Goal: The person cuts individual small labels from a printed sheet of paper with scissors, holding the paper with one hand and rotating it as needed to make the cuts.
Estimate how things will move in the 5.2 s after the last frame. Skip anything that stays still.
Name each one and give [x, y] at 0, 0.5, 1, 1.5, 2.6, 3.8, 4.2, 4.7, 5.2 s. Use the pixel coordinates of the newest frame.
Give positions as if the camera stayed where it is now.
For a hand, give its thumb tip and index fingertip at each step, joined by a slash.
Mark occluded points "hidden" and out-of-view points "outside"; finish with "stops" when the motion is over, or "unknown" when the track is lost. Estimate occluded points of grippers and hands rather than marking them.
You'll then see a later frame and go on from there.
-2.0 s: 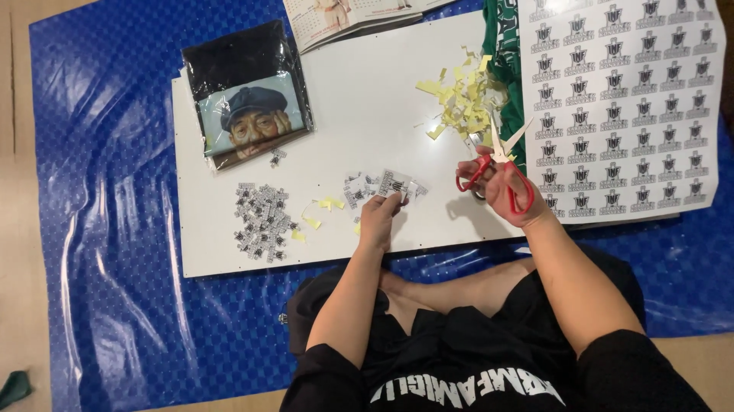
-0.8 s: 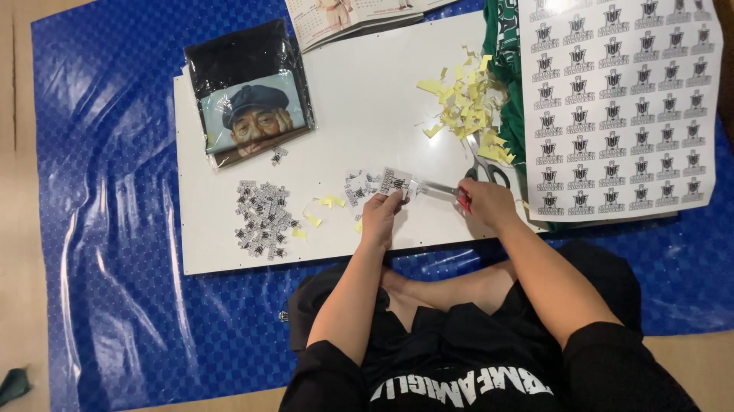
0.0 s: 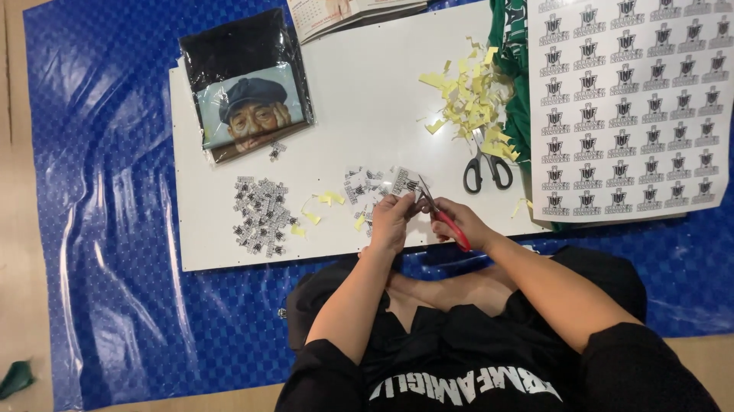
red-handled scissors: [439, 214] [480, 172] [440, 219] [440, 216] [448, 214] stops
left hand: [412, 194]/[404, 205] [405, 188]/[401, 198] [402, 184]/[395, 194] [399, 189]/[398, 193] [423, 204]/[407, 209] [420, 202]/[412, 210] [422, 200]/[417, 211] [421, 202]/[417, 211] [418, 203]/[420, 204]
right hand: [429, 225]/[428, 214] [461, 184]/[466, 165] [434, 231]/[433, 229] [433, 228]/[431, 224] stops

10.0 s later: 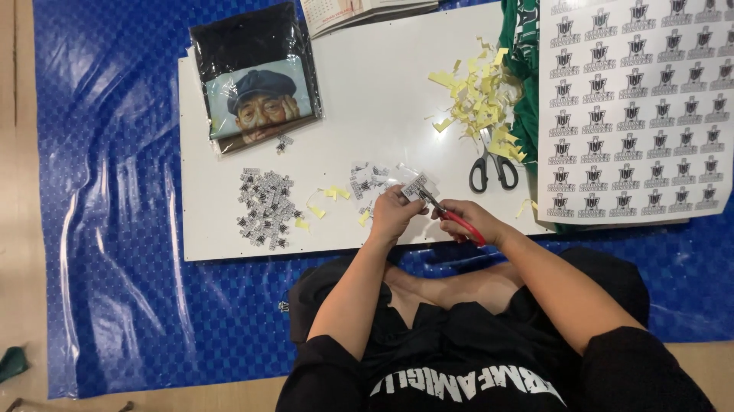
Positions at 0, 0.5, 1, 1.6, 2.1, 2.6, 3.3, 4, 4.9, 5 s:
left hand: [424, 204]/[417, 191] [411, 194]/[407, 183] [408, 196]/[404, 188] [413, 192]/[412, 183] [413, 192]/[412, 184] [414, 188]/[412, 180] [414, 189]/[413, 183] [416, 194]/[401, 171] stops
right hand: [439, 223]/[440, 223] [435, 217]/[437, 212] [435, 219]/[437, 208] [429, 218]/[438, 206] [431, 219]/[437, 207] [433, 214]/[431, 216] stops

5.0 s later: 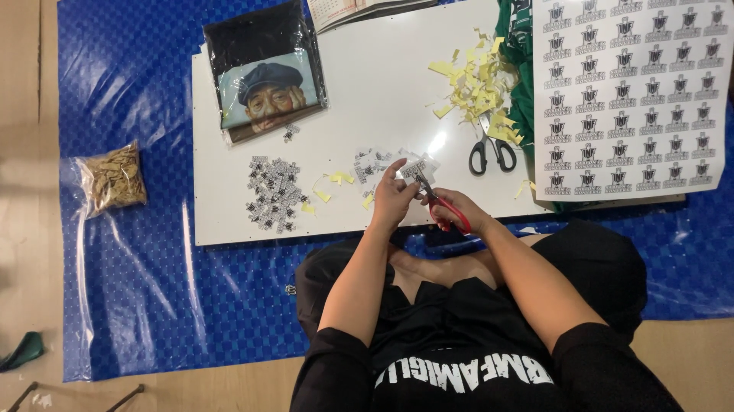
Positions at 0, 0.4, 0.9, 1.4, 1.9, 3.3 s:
left hand: [415, 186]/[403, 161] [414, 185]/[401, 160] [413, 183]/[403, 158] [409, 181]/[402, 166] [408, 182]/[404, 169] [414, 183]/[413, 178]

